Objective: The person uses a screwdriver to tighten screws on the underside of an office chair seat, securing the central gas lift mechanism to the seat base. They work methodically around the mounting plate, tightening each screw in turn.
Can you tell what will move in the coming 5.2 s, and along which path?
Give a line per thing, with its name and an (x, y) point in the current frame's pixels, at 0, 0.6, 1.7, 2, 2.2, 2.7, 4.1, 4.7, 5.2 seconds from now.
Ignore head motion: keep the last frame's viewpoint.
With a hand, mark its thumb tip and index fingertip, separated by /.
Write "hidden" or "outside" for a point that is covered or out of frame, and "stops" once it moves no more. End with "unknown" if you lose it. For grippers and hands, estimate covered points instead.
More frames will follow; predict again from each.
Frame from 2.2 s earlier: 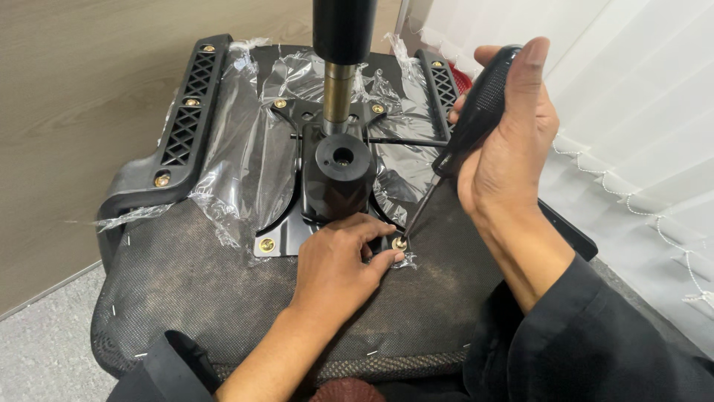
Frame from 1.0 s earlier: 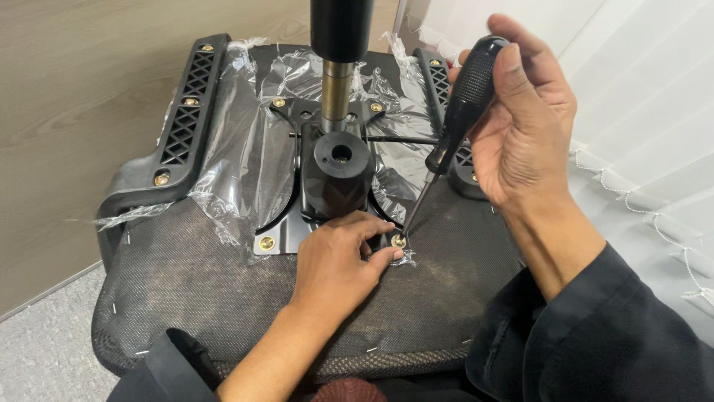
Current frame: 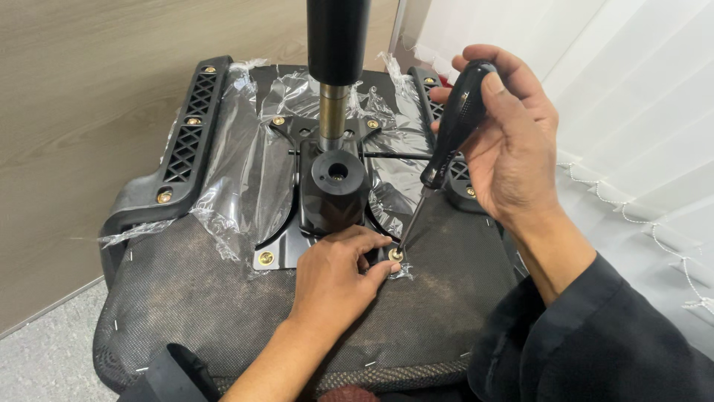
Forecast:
left hand: (398, 268)/(387, 244) (393, 220)/(390, 182) (385, 246)/(407, 220) (369, 262)/(371, 249) (398, 297)/(397, 280) (399, 297)/(399, 272) (382, 279)/(378, 249) stops
right hand: (493, 79)/(471, 54) (482, 82)/(462, 57) (462, 87)/(463, 55) (461, 87)/(466, 59) (455, 88)/(467, 53) (466, 90)/(482, 56) (472, 107)/(472, 59) (460, 106)/(493, 65) (466, 107)/(469, 61)

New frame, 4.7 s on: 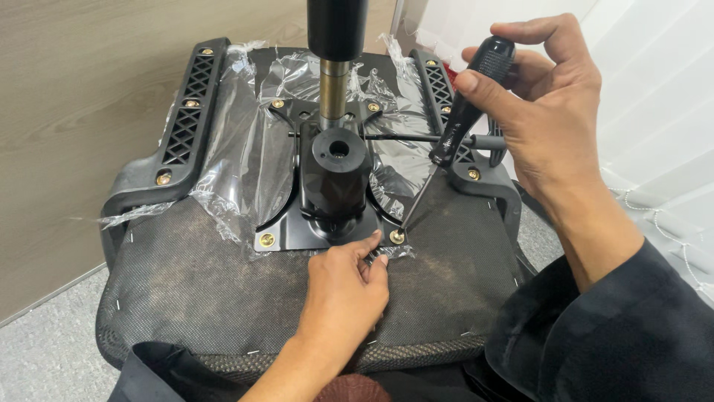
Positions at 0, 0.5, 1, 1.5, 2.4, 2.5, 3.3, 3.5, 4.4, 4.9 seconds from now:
black-handled screwdriver: (453, 133) (440, 129) (439, 128) (441, 130) (447, 131) (446, 131) (448, 137) (447, 135) (465, 140) (470, 141)
right hand: (464, 77)/(498, 34) (470, 78)/(474, 28) (468, 83)/(478, 31) (460, 87)/(484, 25) (466, 73)/(494, 35) (469, 74)/(495, 30) (477, 79)/(492, 37) (480, 75)/(488, 33) (489, 97)/(513, 49) (504, 97)/(524, 48)

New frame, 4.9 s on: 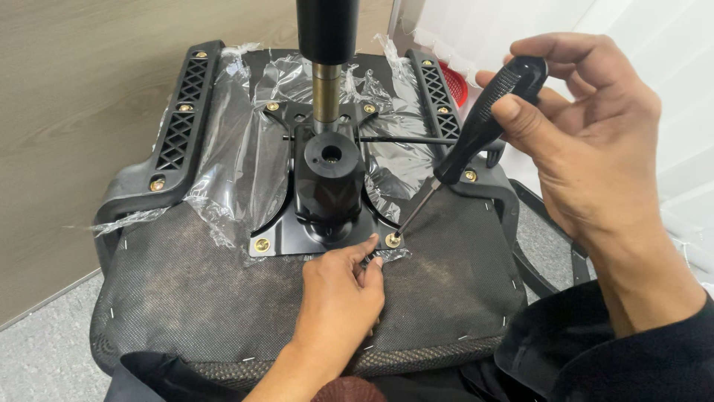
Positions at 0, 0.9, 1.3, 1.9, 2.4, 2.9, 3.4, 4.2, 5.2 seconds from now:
black-handled screwdriver: (466, 146) (468, 148) (460, 145) (461, 146) (461, 144) (458, 144) (449, 148) (439, 146) (439, 141)
left hand: (379, 262)/(379, 231) (378, 262)/(378, 232) (381, 257)/(379, 234) (379, 254)/(376, 228) (378, 229)/(376, 215) (367, 223)/(375, 199) (451, 136)/(470, 99) (455, 144)/(472, 112) (438, 163)/(452, 139)
right hand: (500, 102)/(520, 51) (507, 96)/(529, 57) (500, 109)/(510, 56) (526, 105)/(506, 52) (500, 105)/(503, 55) (523, 88)/(502, 50) (485, 87)/(484, 56) (480, 79)/(465, 44) (483, 73)/(462, 43)

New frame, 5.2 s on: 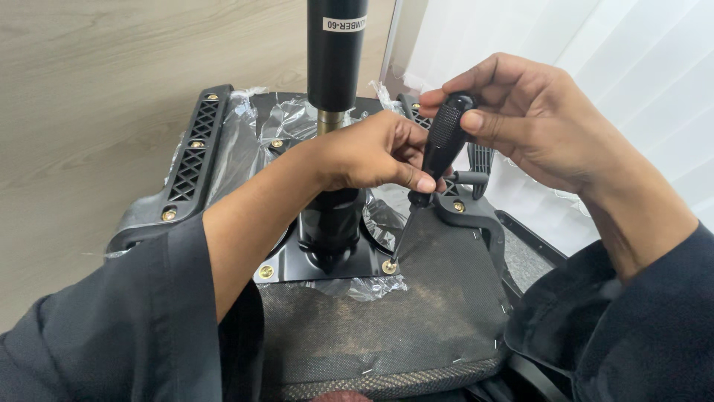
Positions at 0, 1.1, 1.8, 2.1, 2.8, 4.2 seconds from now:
left hand: (431, 193)/(443, 173) (430, 201)/(443, 182) (441, 210)/(416, 183) (441, 210)/(414, 181) (433, 208)/(428, 188) (430, 208)/(423, 188)
right hand: (463, 120)/(446, 96) (457, 124)/(432, 84) (453, 128)/(447, 99) (429, 143)/(436, 97) (460, 131)/(459, 94) (456, 131)/(471, 117)

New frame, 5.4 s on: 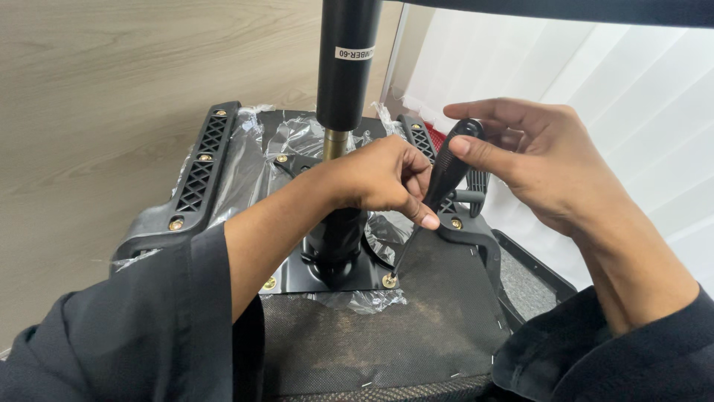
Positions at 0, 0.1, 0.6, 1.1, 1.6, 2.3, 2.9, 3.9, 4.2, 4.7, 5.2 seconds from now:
left hand: (431, 228)/(424, 205) (433, 231)/(426, 206) (436, 224)/(448, 210) (438, 234)/(408, 199) (435, 222)/(437, 200) (435, 226)/(437, 208) (440, 230)/(409, 200) (447, 237)/(420, 199) (432, 211)/(445, 197) (436, 218)/(405, 200) (445, 222)/(449, 197)
right hand: (453, 150)/(455, 118) (456, 151)/(459, 118) (476, 154)/(449, 127) (470, 155)/(457, 127) (467, 143)/(466, 109) (473, 157)/(451, 126) (465, 154)/(454, 114) (448, 148)/(473, 127) (464, 155)/(457, 118) (458, 146)/(459, 120) (469, 141)/(466, 100)

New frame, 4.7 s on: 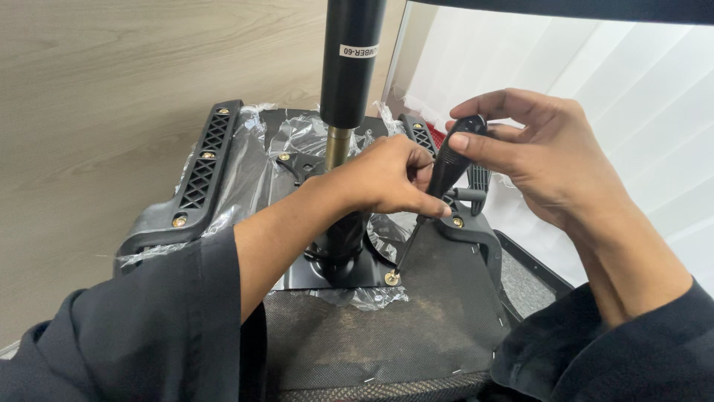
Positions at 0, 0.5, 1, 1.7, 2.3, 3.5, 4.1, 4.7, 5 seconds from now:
left hand: (438, 217)/(408, 198) (447, 220)/(450, 195) (441, 221)/(426, 199) (435, 215)/(443, 196) (441, 225)/(420, 196) (434, 214)/(445, 196) (442, 224)/(428, 196) (445, 207)/(425, 190) (447, 209)/(420, 188)
right hand: (461, 145)/(461, 120) (471, 140)/(468, 99) (450, 148)/(452, 118) (475, 148)/(463, 118) (460, 149)/(453, 111) (470, 146)/(457, 112) (464, 145)/(461, 96) (452, 144)/(447, 105) (450, 146)/(441, 102)

